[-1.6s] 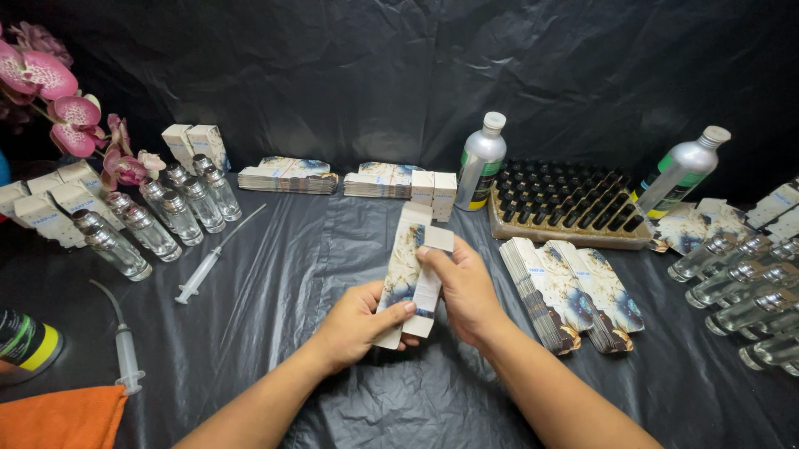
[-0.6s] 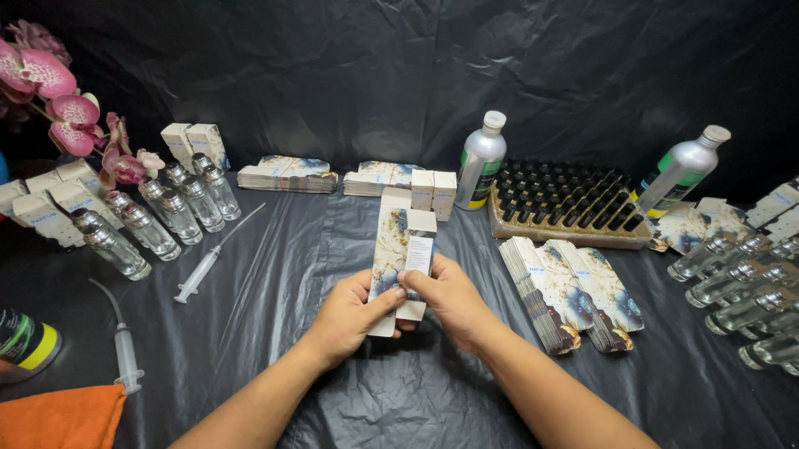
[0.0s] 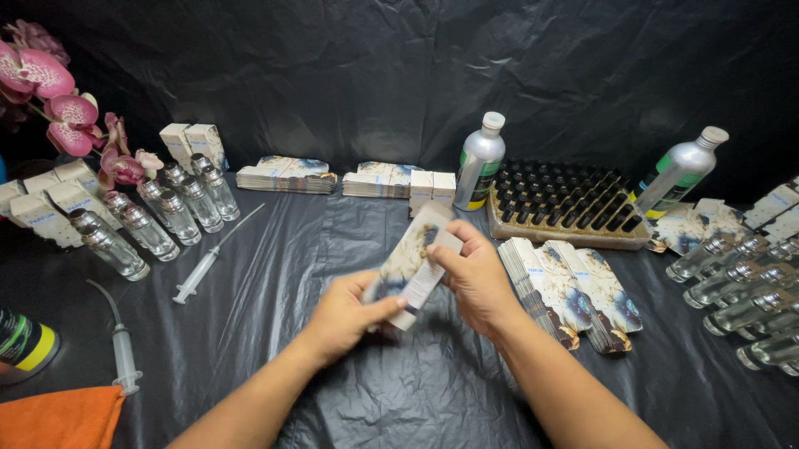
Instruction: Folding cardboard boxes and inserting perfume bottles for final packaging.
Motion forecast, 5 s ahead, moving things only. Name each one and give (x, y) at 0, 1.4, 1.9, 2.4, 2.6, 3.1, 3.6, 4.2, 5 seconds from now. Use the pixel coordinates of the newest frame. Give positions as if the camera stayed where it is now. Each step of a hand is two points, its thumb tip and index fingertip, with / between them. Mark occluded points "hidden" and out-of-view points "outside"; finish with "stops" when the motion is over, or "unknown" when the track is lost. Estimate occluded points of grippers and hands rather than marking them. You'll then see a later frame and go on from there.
patterned cardboard perfume box: (413, 267) (408, 286) (413, 293) (407, 287) (410, 289) (404, 281) (418, 299) (409, 289) (404, 303)
left hand: (409, 301)/(405, 290) (386, 276)/(390, 276) (393, 283)/(397, 282) (385, 277)/(388, 277) (390, 278)/(393, 277) (382, 271)/(385, 271) (397, 289)/(401, 288) (399, 289)/(388, 253) (399, 303)/(401, 268)
right hand: (424, 251)/(429, 236) (403, 291)/(398, 254) (407, 288)/(404, 254) (403, 307)/(397, 259) (405, 298)/(402, 257) (405, 307)/(394, 267) (411, 272)/(412, 235) (418, 256)/(417, 213) (403, 283)/(421, 212)

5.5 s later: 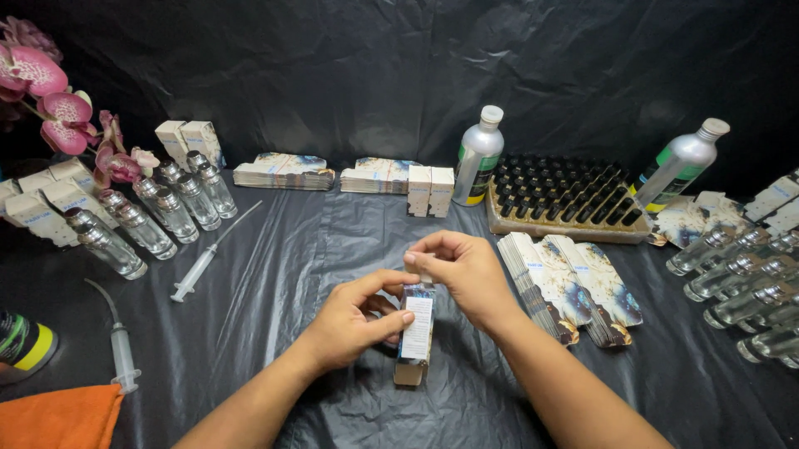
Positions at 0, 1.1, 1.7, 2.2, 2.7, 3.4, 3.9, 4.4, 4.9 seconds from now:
patterned cardboard perfume box: (416, 327) (409, 322) (410, 325) (410, 324) (409, 322) (407, 319) (404, 318) (402, 309) (395, 261)
left hand: (410, 317)/(417, 284) (407, 311)/(412, 276) (408, 314)/(414, 281) (408, 314)/(413, 279) (406, 311)/(412, 278) (400, 307)/(405, 274) (397, 300)/(387, 267) (391, 292)/(384, 253) (363, 268)/(346, 238)
right hand: (407, 258)/(410, 257) (419, 254)/(407, 247) (414, 255)/(406, 249) (409, 256)/(405, 249) (419, 257)/(407, 248) (420, 266)/(400, 256) (416, 273)/(398, 257) (409, 304)/(398, 232) (414, 281)/(420, 202)

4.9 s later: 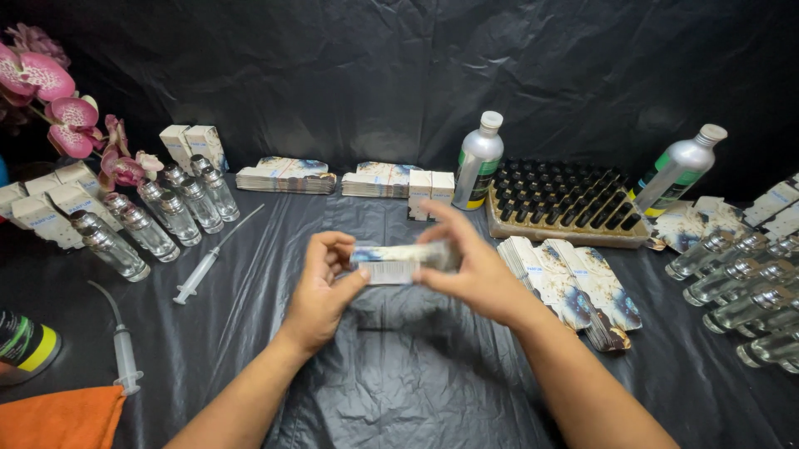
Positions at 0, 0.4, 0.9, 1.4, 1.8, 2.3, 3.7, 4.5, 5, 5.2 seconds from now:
patterned cardboard perfume box: (397, 263) (407, 279) (406, 292) (421, 308) (417, 306) (420, 309) (416, 308) (415, 307) (410, 305) (402, 304)
left hand: (365, 270)/(348, 240) (411, 322)/(384, 235) (406, 319)/(404, 262) (416, 335)/(420, 279) (412, 329)/(414, 275) (414, 332)/(416, 276) (412, 331)/(415, 276) (412, 330)/(417, 278) (410, 324)/(407, 266) (405, 326)/(411, 261)
right hand: (415, 283)/(421, 205) (406, 276)/(411, 237) (412, 270)/(422, 212) (415, 251)/(422, 253) (414, 250)/(415, 240) (413, 252)/(414, 244) (418, 250)/(411, 241) (423, 250)/(409, 244) (418, 255)/(407, 227) (402, 291)/(408, 217)

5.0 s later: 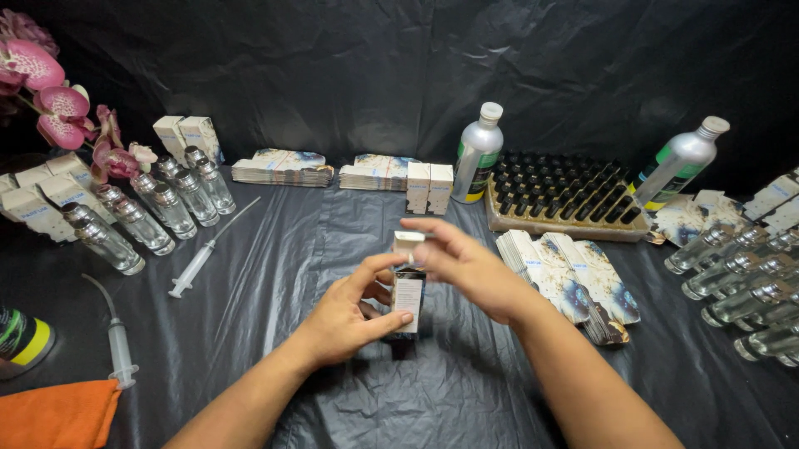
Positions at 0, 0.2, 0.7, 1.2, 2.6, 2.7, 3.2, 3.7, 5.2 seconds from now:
patterned cardboard perfume box: (407, 299) (400, 299) (401, 288) (398, 286) (402, 282) (400, 282) (406, 286) (401, 291) (397, 291)
small glass perfume bottle with black cap: hidden hidden hidden hidden (627, 170) (629, 165) (456, 217) (401, 257) hidden
left hand: (407, 319)/(404, 261) (402, 321)/(409, 256) (399, 313)/(383, 235) (398, 309)/(383, 239) (402, 306)/(385, 240) (400, 305)/(384, 238) (404, 304)/(395, 249) (403, 307)/(393, 256) (397, 303)/(380, 252)
right hand: (416, 249)/(404, 221) (399, 286)/(405, 210) (424, 250)/(423, 194) (467, 220)/(475, 174) (634, 160)/(630, 154) (650, 144)/(648, 138) (480, 186)/(469, 173) (401, 246)/(392, 231) (410, 254)/(401, 244)

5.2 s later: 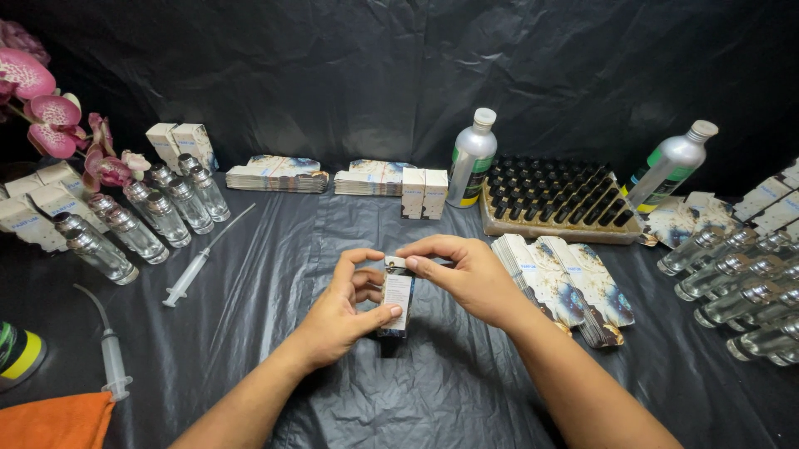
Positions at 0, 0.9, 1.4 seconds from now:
patterned cardboard perfume box: (396, 298) (378, 268) (383, 272)
left hand: (396, 310)/(378, 259) (379, 287)/(367, 229) (369, 292)/(370, 247)
right hand: (408, 261)/(399, 251) (395, 277)/(402, 227) (401, 259)/(390, 270)

